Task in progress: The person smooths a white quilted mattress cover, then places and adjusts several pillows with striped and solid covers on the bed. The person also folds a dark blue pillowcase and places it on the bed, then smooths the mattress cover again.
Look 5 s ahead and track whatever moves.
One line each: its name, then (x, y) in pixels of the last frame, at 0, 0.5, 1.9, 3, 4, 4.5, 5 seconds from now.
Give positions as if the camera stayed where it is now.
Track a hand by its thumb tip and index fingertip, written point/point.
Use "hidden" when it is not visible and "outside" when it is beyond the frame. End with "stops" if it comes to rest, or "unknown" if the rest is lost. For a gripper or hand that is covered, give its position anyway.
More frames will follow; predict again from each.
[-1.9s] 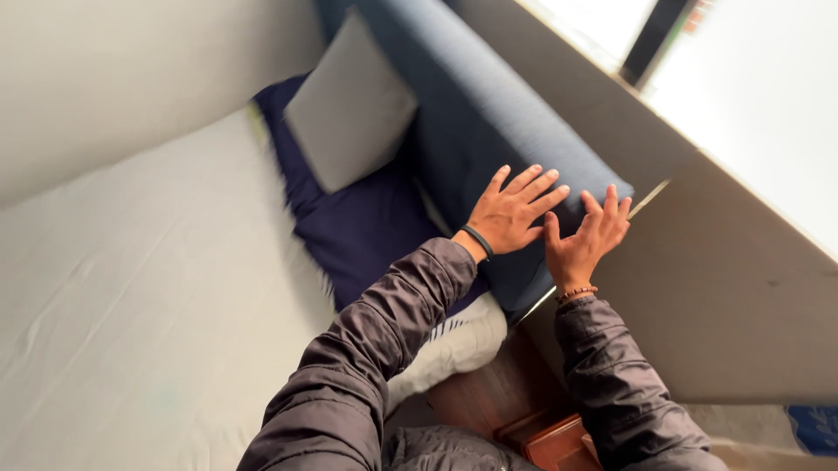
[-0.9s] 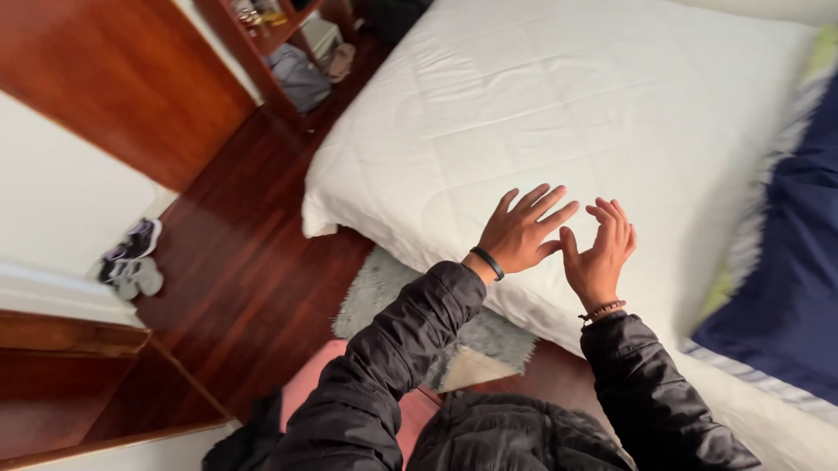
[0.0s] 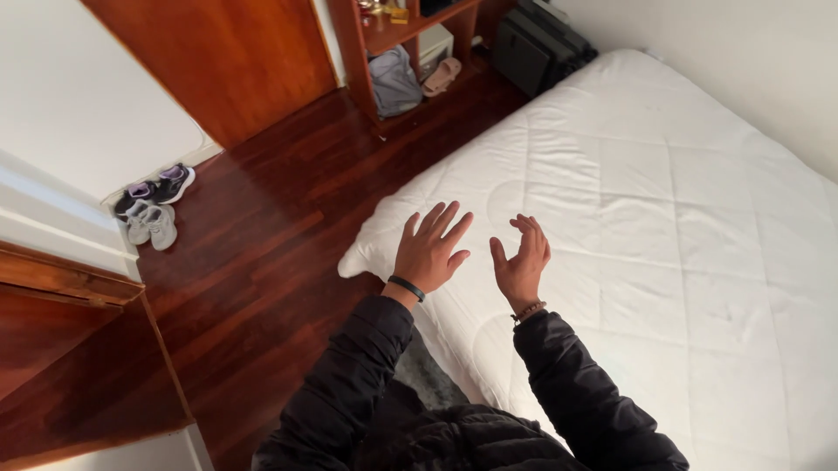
mattress with white quilted cover: (668, 262) (668, 262) (668, 262) (603, 261) (596, 256) (597, 253) (608, 252)
left hand: (466, 252)/(472, 215) (340, 126)/(347, 94) outside (576, 70)/(596, 79) (578, 89)/(599, 98) (562, 85)/(575, 93) (540, 74)/(551, 86)
right hand: (493, 241)/(511, 223) (395, 130)/(412, 115) (490, 20)/(518, 28) (562, 108)/(569, 127) (557, 112)/(567, 135) (536, 103)/(547, 126) (498, 111)/(501, 130)

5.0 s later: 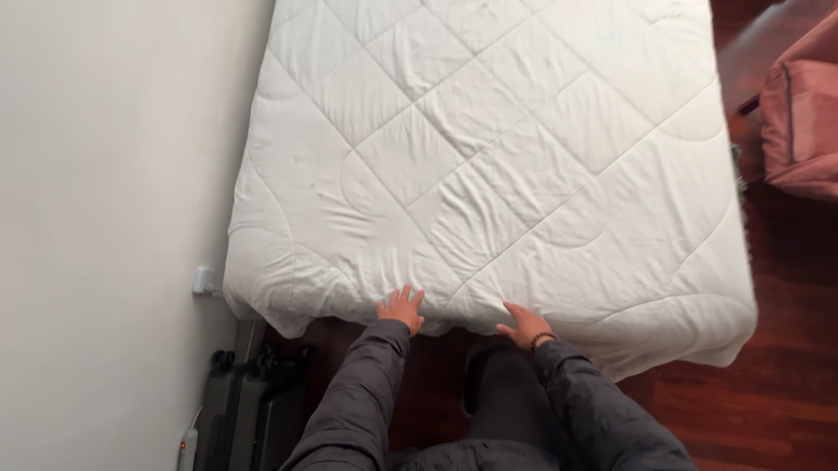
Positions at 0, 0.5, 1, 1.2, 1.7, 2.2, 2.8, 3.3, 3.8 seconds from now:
mattress with white quilted cover: (484, 131) (484, 100) (484, 100) (484, 100) (481, 61) (453, 91) (478, 87) (483, 110) (488, 121)
left hand: (421, 317)/(420, 292) (423, 290)/(421, 263) (370, 263)/(368, 241) (378, 214)/(375, 195) (409, 79)/(408, 62) (299, 83)/(290, 70) (318, 116)/(310, 106) (598, 207)/(607, 191) (372, 195)/(382, 177)
right hand: (497, 325)/(505, 303) (523, 287)/(537, 263) (475, 259)/(489, 238) (449, 212)/(461, 195) (412, 80)/(413, 66) (502, 34)/(516, 27) (610, 117)/(631, 111) (628, 180)/(650, 175) (632, 194)/(653, 187)

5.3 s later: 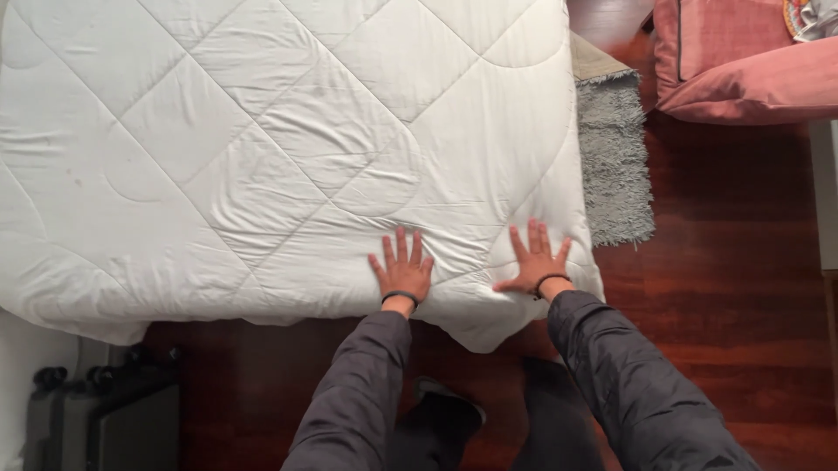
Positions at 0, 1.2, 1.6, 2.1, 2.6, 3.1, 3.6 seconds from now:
mattress with white quilted cover: (288, 105) (302, 43) stops
left hand: (432, 261)/(418, 235) (770, 248)/(754, 209) (778, 85)/(751, 42) outside outside outside outside
right hand: (491, 290)/(511, 230) (798, 253)/(799, 205) (820, 88)/(818, 38) outside outside outside outside

